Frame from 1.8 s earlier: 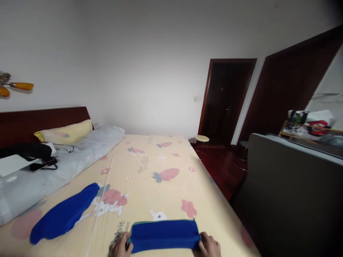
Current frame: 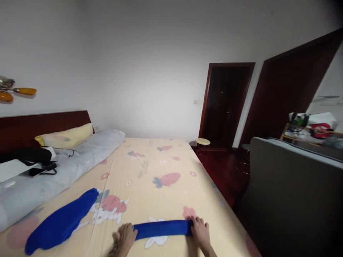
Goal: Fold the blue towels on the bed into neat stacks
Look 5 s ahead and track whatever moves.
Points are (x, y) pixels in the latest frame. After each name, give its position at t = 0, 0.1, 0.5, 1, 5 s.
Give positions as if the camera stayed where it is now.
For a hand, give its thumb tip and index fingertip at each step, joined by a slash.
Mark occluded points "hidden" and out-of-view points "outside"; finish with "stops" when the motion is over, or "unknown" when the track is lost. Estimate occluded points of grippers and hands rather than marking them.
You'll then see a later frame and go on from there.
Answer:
blue towel with green trim: (163, 228) (163, 229) (164, 226) (164, 226) (229, 227)
blue towel with white tag: (62, 222) (62, 222) (62, 222) (62, 222) (76, 196)
left hand: (132, 230)/(132, 227) (133, 231)/(136, 222) (159, 241)/(163, 226) (134, 239)/(139, 224) (62, 178)/(70, 177)
right hand: (196, 226)/(191, 218) (193, 226)/(187, 217) (165, 240)/(162, 228) (193, 233)/(189, 223) unknown

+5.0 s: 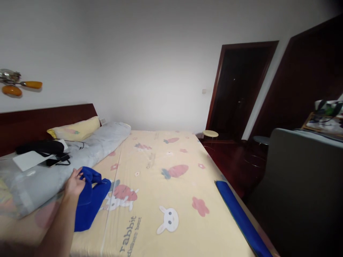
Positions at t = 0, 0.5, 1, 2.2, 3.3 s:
blue towel with white tag: (90, 187) (148, 183) (182, 224) (181, 238) (176, 226)
left hand: (75, 169)/(82, 169) (149, 188)/(154, 185) (180, 238)/(182, 237) (162, 231)/(167, 227) (130, 239)/(126, 241)

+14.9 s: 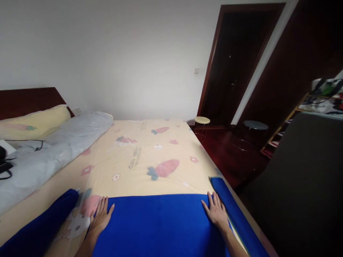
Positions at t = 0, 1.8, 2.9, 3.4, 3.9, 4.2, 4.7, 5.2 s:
left hand: (111, 206)/(105, 198) outside/(79, 256) outside outside outside/(82, 256) outside/(126, 241) outside/(162, 250) outside/(162, 250)
right hand: (203, 202)/(210, 193) outside outside/(236, 255) unknown

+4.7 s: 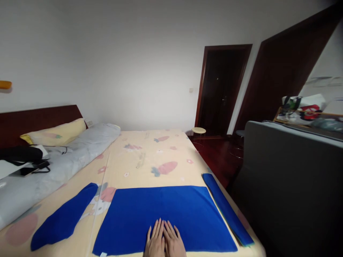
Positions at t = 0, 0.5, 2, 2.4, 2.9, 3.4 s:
left hand: (160, 238)/(165, 224) (162, 237)/(165, 223) outside/(90, 242) (156, 229)/(159, 213) (114, 233)/(111, 220) (157, 206)/(158, 196)
right hand: (165, 241)/(160, 224) (165, 240)/(160, 224) (217, 252)/(217, 239) (169, 228)/(164, 212) (206, 229)/(209, 216) (161, 207)/(159, 196)

